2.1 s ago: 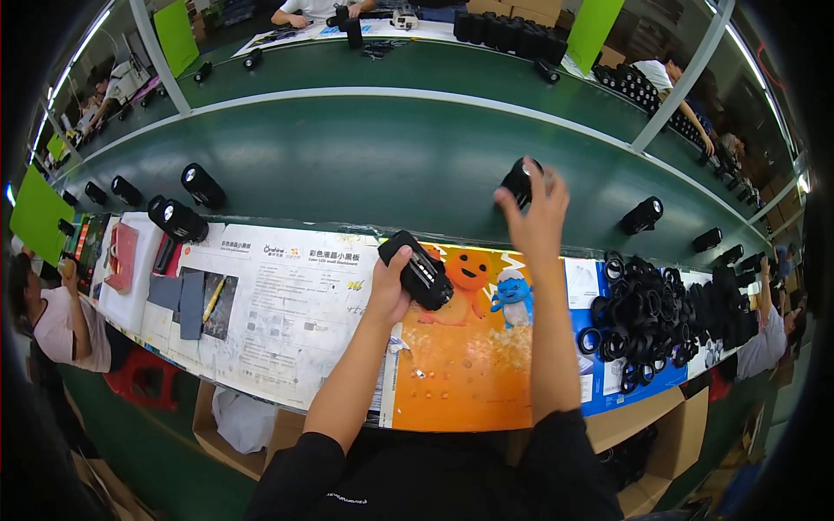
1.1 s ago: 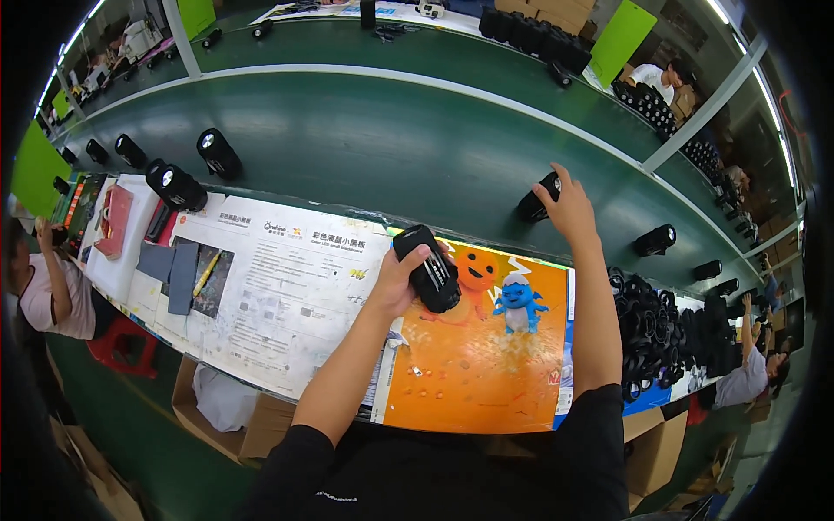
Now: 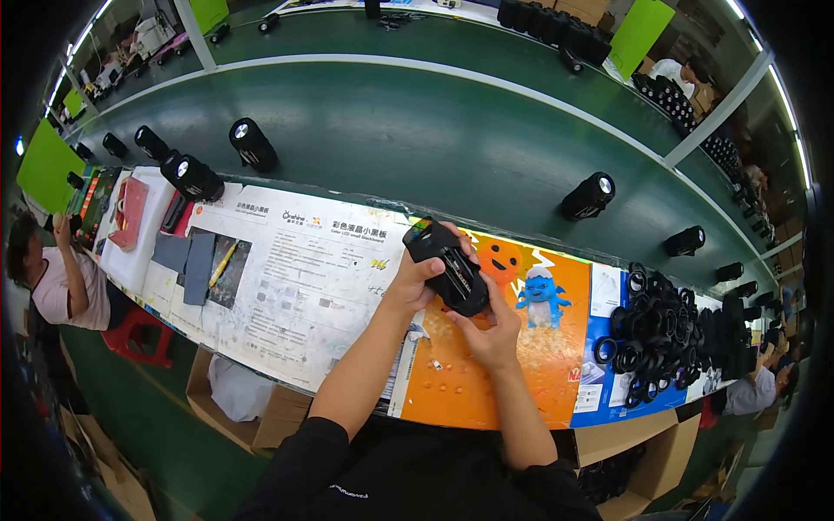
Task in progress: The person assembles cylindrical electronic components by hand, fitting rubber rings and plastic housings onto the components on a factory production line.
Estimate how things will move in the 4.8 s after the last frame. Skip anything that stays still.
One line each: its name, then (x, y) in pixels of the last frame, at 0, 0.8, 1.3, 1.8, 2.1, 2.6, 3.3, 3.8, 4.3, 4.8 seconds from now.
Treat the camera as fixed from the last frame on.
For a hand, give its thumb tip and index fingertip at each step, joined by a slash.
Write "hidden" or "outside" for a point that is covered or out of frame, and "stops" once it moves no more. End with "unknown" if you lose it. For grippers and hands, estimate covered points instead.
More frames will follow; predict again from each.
black cylindrical speaker: (446, 267) (442, 267) (452, 279) (459, 279) (462, 281) (482, 285) (489, 284) (493, 285) (491, 284) (486, 293)
black rubber ring: (605, 350) (605, 350) (609, 350) (561, 300) (549, 294) (506, 265) (504, 274) (507, 272) (503, 270) (487, 262)
left hand: (443, 262)/(453, 231) (452, 261)/(456, 240) (477, 291)/(468, 249) (482, 289)/(479, 247) (484, 291)/(478, 248) (500, 309)/(494, 257) (505, 312)/(502, 260) (509, 313)/(506, 261) (514, 305)/(503, 253) (508, 309)/(500, 268)
right hand: (450, 313)/(481, 272) (447, 313)/(472, 269) (609, 367)/(602, 341) (550, 297)/(569, 293) (541, 312)/(550, 300) (524, 274)/(518, 262) (522, 300)/(513, 278) (522, 299)/(500, 274) (522, 292)/(497, 274) (449, 241)/(458, 266)

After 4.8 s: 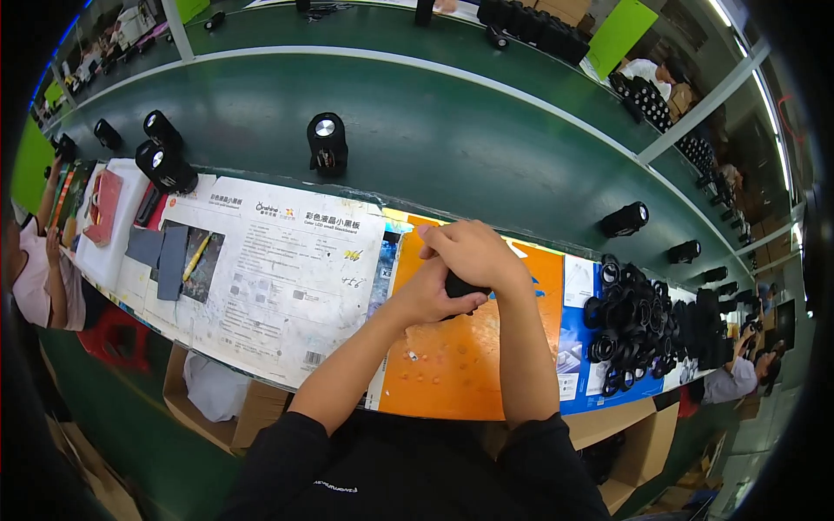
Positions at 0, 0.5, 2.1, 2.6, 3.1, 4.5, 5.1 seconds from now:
black cylindrical speaker: (463, 283) (456, 287) (608, 212) stops
black cylindrical speaker: (327, 145) (327, 145) (432, 253) (442, 260) (457, 271) (468, 275) (468, 279)
black rubber ring: hidden hidden hidden hidden hidden (512, 275) (491, 256)
left hand: (485, 297)/(477, 257) (455, 263)/(455, 224) (420, 236)/(418, 209) (435, 264)/(435, 230) (411, 256)/(420, 229) (457, 278)/(451, 238) (478, 297)/(468, 250)
right hand: (426, 229)/(435, 254) (491, 255)/(475, 242) (418, 297)/(445, 250) (423, 307)/(445, 262) (412, 306)/(431, 258) (529, 277)/(520, 266) (505, 261)/(498, 257)

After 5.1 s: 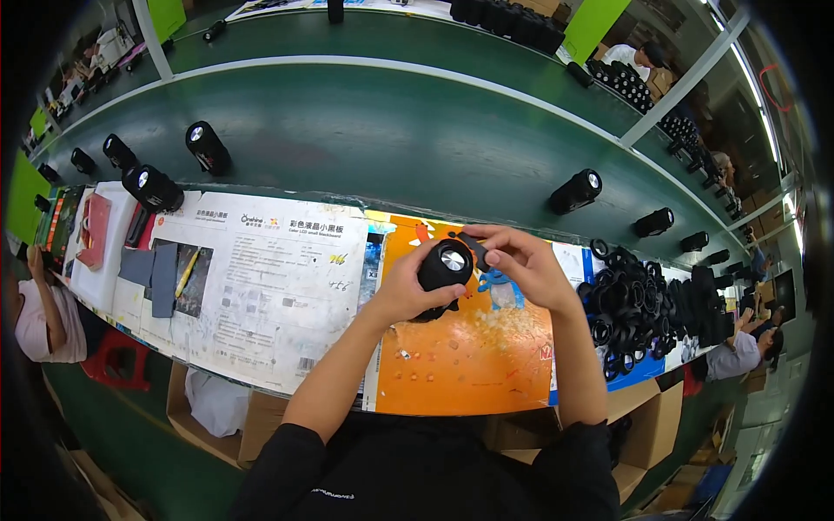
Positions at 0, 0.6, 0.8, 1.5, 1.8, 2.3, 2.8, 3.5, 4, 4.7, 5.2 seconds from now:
black cylindrical speaker: (442, 274) (429, 280) (434, 279) (453, 272) (436, 270) (453, 282) (467, 283) (425, 273) (437, 274) (496, 163) (542, 163)
black cylindrical speaker: (207, 148) (207, 148) (207, 148) (207, 148) (207, 148) (207, 148) (207, 148) (207, 148) (207, 148) (300, 141) (452, 208)
left hand: (464, 293)/(451, 247) (470, 298)/(460, 252) (471, 298)/(461, 252) (471, 295)/(455, 240) (474, 291)/(458, 245) (470, 288)/(456, 243) (463, 295)/(451, 262) (388, 224)/(426, 227) (419, 244)/(420, 226) (325, 148)/(280, 127) (418, 208)/(387, 196)
right hand: (488, 255)/(480, 252) (477, 280)/(475, 269) (476, 282)/(475, 270) (476, 278)/(447, 255) (478, 275)/(447, 255) (476, 271)/(453, 256) (416, 244)/(418, 252) (463, 269)/(446, 257) (474, 274)/(457, 269) (483, 152)/(495, 135) (412, 269)/(449, 213)

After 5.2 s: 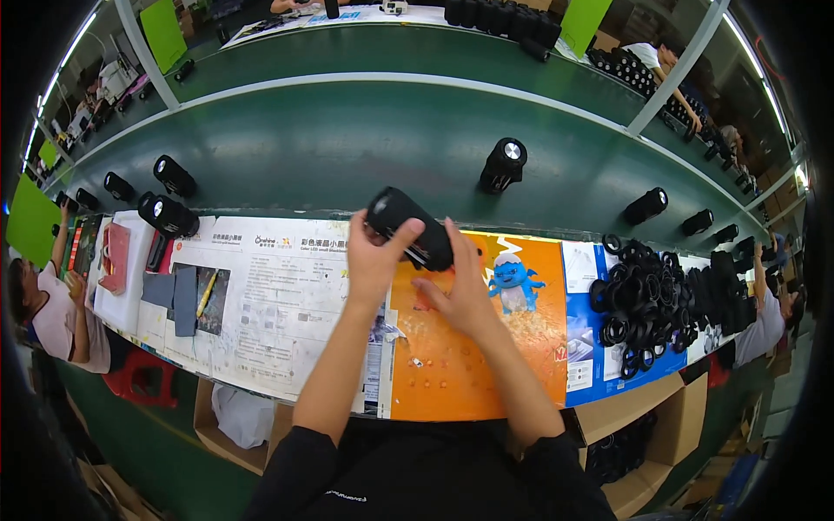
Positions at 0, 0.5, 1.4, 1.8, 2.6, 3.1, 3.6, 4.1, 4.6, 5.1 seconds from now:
black cylindrical speaker: (410, 229) (410, 270) (397, 269) (397, 272) (429, 282) (426, 285) (429, 282) (442, 284) stops
black rubber ring: (612, 244) (612, 244) (612, 244) (612, 244) (612, 244) (594, 227) (525, 275) (454, 259) (452, 267) (454, 267)
left hand: (418, 219)/(389, 209) (406, 252)/(408, 226) (393, 254)/(397, 225) (401, 257)/(403, 232) (404, 271)/(406, 245) (434, 291)/(415, 248) (451, 286)/(436, 246) (469, 301)/(455, 251) (472, 302)/(458, 250) unknown
right hand: (418, 279)/(449, 221) (420, 309)/(438, 260) (412, 316)/(430, 269) (414, 317)/(431, 268) (558, 249)/(558, 234) (583, 238)/(592, 237) (527, 289)/(527, 285) (469, 260)/(469, 257) (477, 283)/(473, 274) (475, 284)/(475, 276)

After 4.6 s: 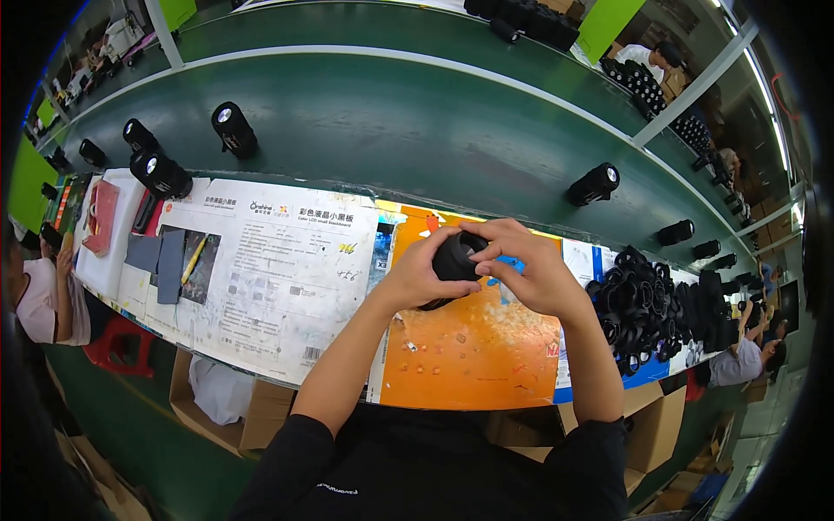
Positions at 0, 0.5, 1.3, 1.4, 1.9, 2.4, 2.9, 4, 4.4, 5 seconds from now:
black cylindrical speaker: (451, 266) (454, 265) (449, 263) (447, 263) (445, 263) (447, 268) (437, 267) (504, 160) (581, 188) (581, 188)
black cylindrical speaker: (235, 130) (235, 130) (235, 130) (235, 130) (235, 130) (235, 130) (235, 130) (315, 128) (426, 216) (411, 241)
right hand: (485, 269)/(482, 260) (483, 270)/(484, 262) (486, 268)/(456, 249) (486, 266)/(453, 247) (480, 270)/(450, 250) (403, 225)/(417, 250) (438, 187)/(426, 202) (497, 153)/(518, 132) (418, 259)/(456, 213) (408, 292)/(431, 245)

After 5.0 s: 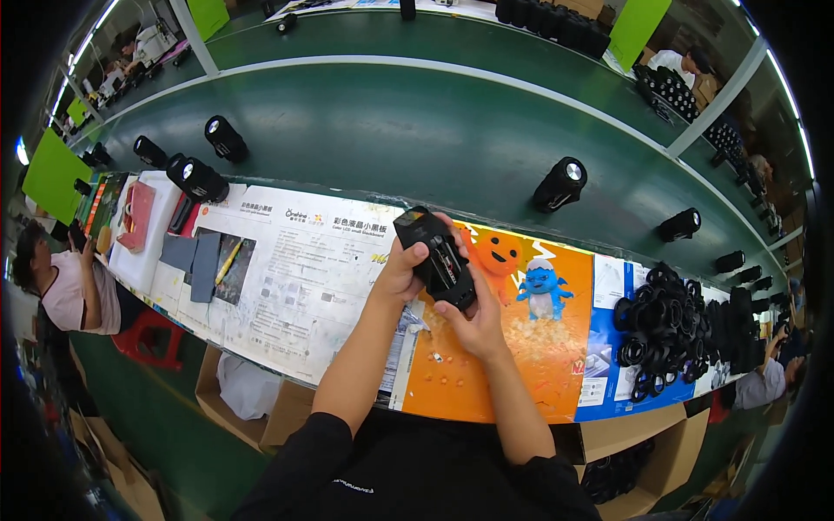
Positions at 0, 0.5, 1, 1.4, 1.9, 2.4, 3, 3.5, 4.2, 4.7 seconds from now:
black cylindrical speaker: (435, 258) (443, 271) (462, 272) (487, 273) (480, 274) (463, 280) (464, 287) (458, 295) (453, 292) (464, 278)
black rubber ring: hidden hidden hidden hidden (659, 309) (563, 287) (523, 264) (504, 270) stops
left hand: (432, 248)/(444, 217) (446, 269)/(458, 238) (437, 264)/(451, 236) (448, 243)/(451, 222) (475, 277)/(464, 237) (480, 281)/(471, 239) (493, 296)/(487, 254) (512, 307)/(508, 255) stops
right hand: (436, 303)/(461, 258) (441, 309)/(462, 263) (435, 306)/(456, 262) (440, 303)/(476, 255) (657, 310)/(670, 296) (560, 285)/(567, 279) (534, 273)/(527, 266) (521, 280)/(519, 272) (516, 287)/(502, 264) (523, 286)/(492, 263)

